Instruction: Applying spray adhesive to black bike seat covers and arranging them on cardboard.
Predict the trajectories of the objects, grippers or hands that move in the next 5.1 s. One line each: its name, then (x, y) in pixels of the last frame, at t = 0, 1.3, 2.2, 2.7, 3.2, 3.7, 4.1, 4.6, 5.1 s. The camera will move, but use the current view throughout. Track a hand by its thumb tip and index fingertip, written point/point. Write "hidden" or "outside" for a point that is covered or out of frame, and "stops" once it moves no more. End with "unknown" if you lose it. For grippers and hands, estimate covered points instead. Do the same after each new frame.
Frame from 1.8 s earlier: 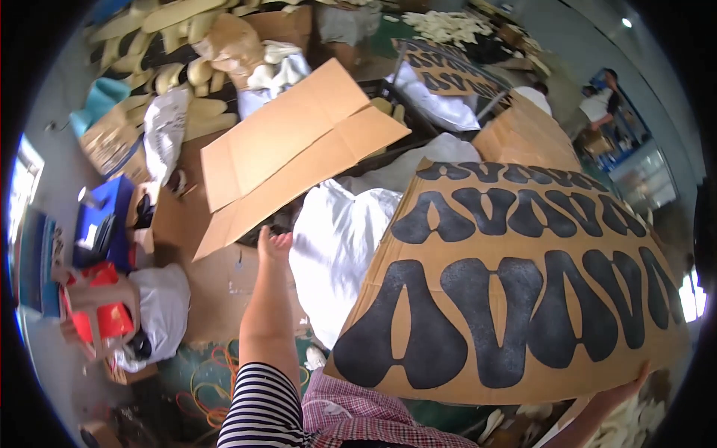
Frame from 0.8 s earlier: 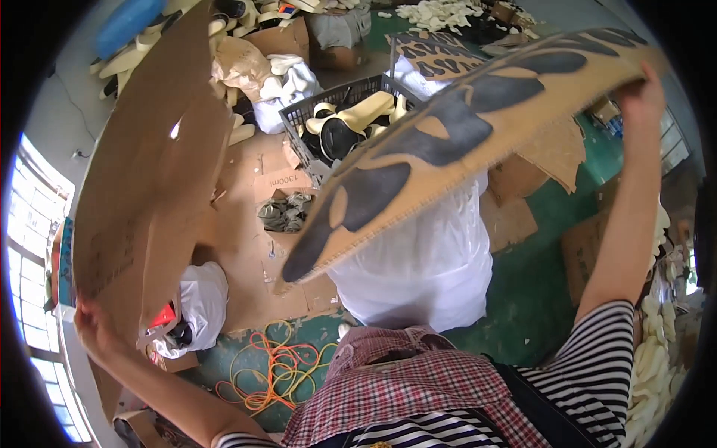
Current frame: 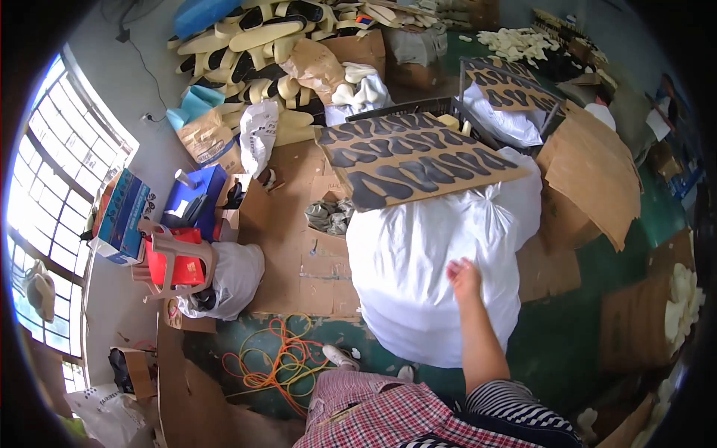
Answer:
plain flattened cardboard box: (193, 392) (207, 392) (279, 369) (274, 369) (284, 365) (286, 350) (261, 361) (231, 339) (219, 402)
left hand: outside outside (267, 380)/(265, 380) (275, 376)/(275, 378) (278, 370)/(280, 372) (273, 355)/(274, 356) (264, 376)/(263, 375) (232, 377)/(237, 379) (249, 415)/(248, 410)
right hand: (464, 258)/(459, 258) (203, 205)/(200, 201) (204, 214)/(192, 212) (273, 204)/(276, 206) (257, 212)/(260, 215) (265, 207)/(268, 210) (240, 216)/(242, 219) (207, 261)/(215, 265) (226, 331)/(239, 327)

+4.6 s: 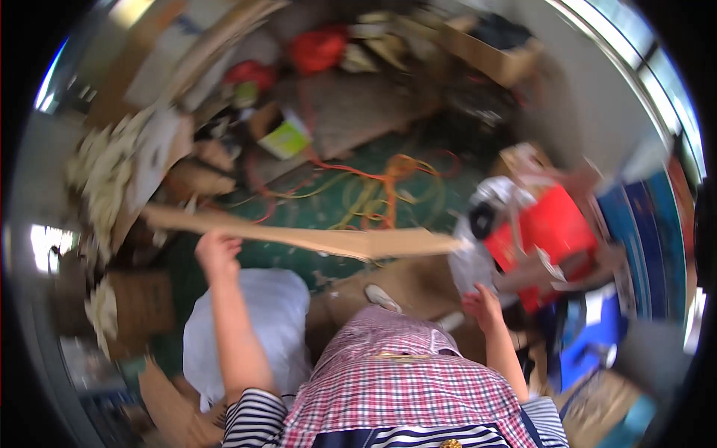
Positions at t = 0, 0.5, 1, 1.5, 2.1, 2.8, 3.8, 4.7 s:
plain flattened cardboard box: (308, 239) (177, 221) (122, 223) (110, 217) (79, 207) (102, 172) (86, 196) (162, 129)
left hand: (223, 228)/(225, 227) (173, 227)/(177, 228) (106, 274)/(105, 265) (121, 301)/(120, 295) (95, 274)/(92, 268) (98, 210)/(100, 206) (90, 221)/(93, 221) (143, 200)/(149, 202)
right hand: (479, 285)/(474, 284) (392, 219)/(399, 229) (279, 144)/(278, 147) (148, 99)/(152, 94) (66, 122)/(65, 112) (166, 149)/(175, 148) (88, 163)/(87, 159) (215, 100)/(226, 98)

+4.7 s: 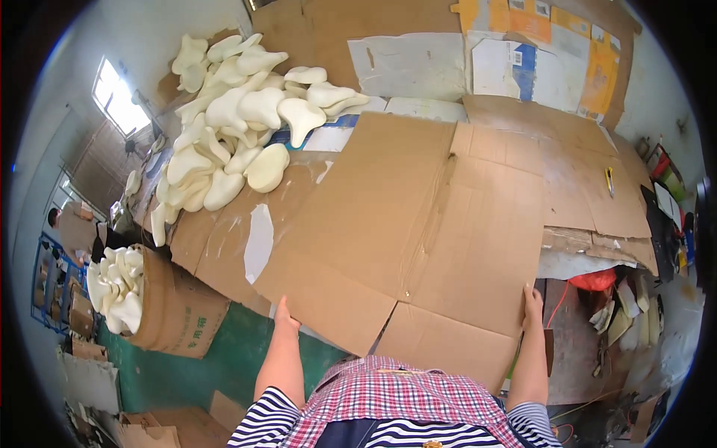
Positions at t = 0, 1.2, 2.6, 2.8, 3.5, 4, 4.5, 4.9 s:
plain flattened cardboard box: (420, 230) (389, 218) (381, 254) (378, 261) (359, 252) stops
metal spray gun with hoses: hidden (386, 322) (502, 273) (503, 270) (463, 267) (425, 235) (427, 204) (429, 202)
left hand: (285, 291)/(290, 293) (267, 256)/(275, 250) (263, 351)/(273, 345) (259, 353)/(268, 346) (284, 251)/(269, 238) (388, 228)/(382, 208) (368, 162)/(369, 155) (405, 162)/(394, 146)
right hand: (524, 287)/(528, 288) (380, 328)/(389, 309) (500, 294)/(508, 277) (499, 296)/(505, 286) (458, 291)/(468, 280) (426, 261)/(431, 248) (428, 228)/(432, 216) (428, 233)/(433, 218)

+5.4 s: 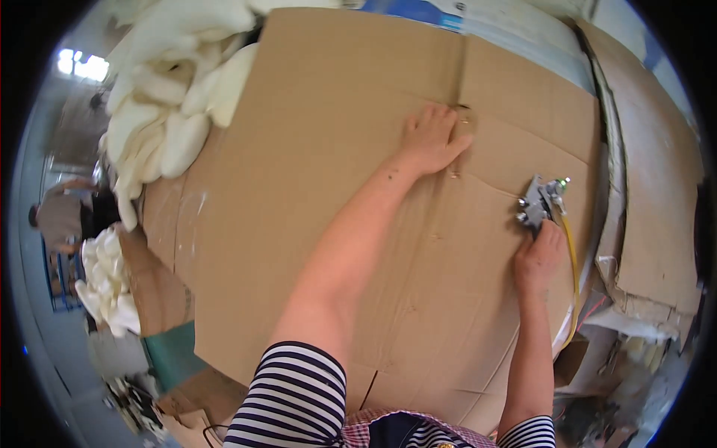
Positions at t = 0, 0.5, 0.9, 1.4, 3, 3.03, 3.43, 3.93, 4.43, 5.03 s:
plain flattened cardboard box: (387, 224) (387, 224) (387, 224) (395, 214) (402, 273) (398, 274) (409, 255) (412, 254) (395, 246) (395, 246)
metal spray gun with hoses: (540, 203) (551, 204) (552, 207) (541, 200) (538, 282) (541, 293) (557, 360) (540, 333) (484, 339) (484, 339)
left hand: (458, 141)/(437, 107) (233, 125)/(234, 134) (229, 124)/(223, 129) (227, 155)/(219, 165) (303, 391)/(315, 384) (313, 393)/(326, 385) (346, 373)/(360, 360) (357, 383)/(367, 378) (319, 376)/(332, 375) (308, 392)/(324, 401)
right hand: (531, 236)/(540, 220) (544, 236)/(556, 219) (549, 239)/(561, 224) (535, 230)/(546, 215) (537, 297)/(546, 282) (540, 310)/(550, 297) (541, 372)/(551, 363) (535, 349)/(538, 346) (554, 384)/(557, 381) (541, 335)/(537, 346)

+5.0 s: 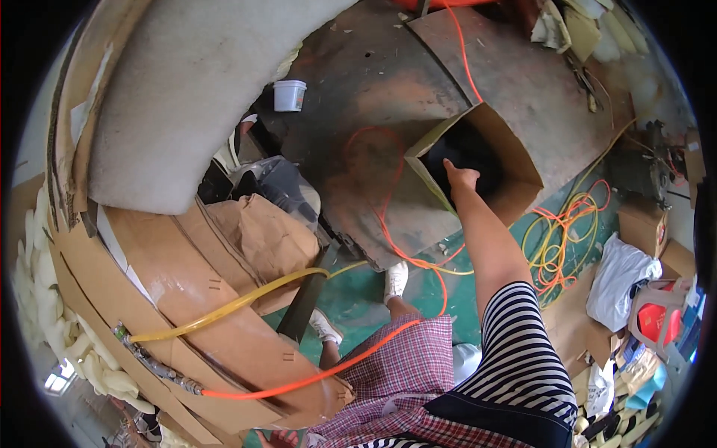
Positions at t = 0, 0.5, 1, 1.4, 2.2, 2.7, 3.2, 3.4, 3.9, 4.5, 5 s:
metal spray gun with hoses: (146, 358) (146, 358) (146, 358) (146, 358) (140, 356) (132, 366) outside outside outside outside outside
bunch of black seat covers: (462, 157) (492, 186) (515, 179) (179, 416) (148, 393) stops
single black seat cover: hidden hidden hidden hidden hidden hidden hidden (125, 413) (183, 427) (195, 385) (132, 412)
left hand: (256, 430)/(279, 428) (267, 416)/(285, 411) (286, 413)/(298, 413) (282, 416)/(289, 413) (189, 416)/(190, 415) (168, 395)/(167, 394) (160, 389)/(164, 388) (123, 413)/(127, 407) (214, 403)/(212, 392) (158, 326)/(159, 321) (189, 363)/(190, 355)
right hand: (446, 164)/(462, 177) (487, 178)/(487, 178) (524, 190)/(517, 176) outside/(171, 431) (177, 317)/(144, 304) (178, 335)/(138, 312) outside outside outside outside (314, 441)/(252, 412)

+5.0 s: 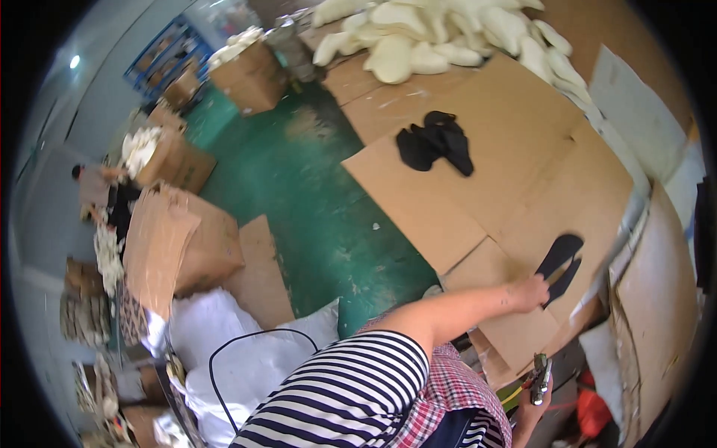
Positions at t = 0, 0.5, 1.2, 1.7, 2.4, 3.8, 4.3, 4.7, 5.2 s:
metal spray gun with hoses: (540, 379) (538, 345) (520, 444) (516, 439) hidden outside outside outside outside
single black seat cover: (559, 269) (519, 302) (533, 304) (536, 311) stops
left hand: (535, 303)/(536, 303) (495, 326)/(497, 319) (518, 305)/(534, 294) (529, 334)/(545, 312) (532, 334)/(548, 310) (501, 343)/(522, 329) stops
right hand: (526, 392)/(543, 367) (534, 351)/(544, 336) (499, 442)/(519, 437) (489, 442)/(512, 436) unknown

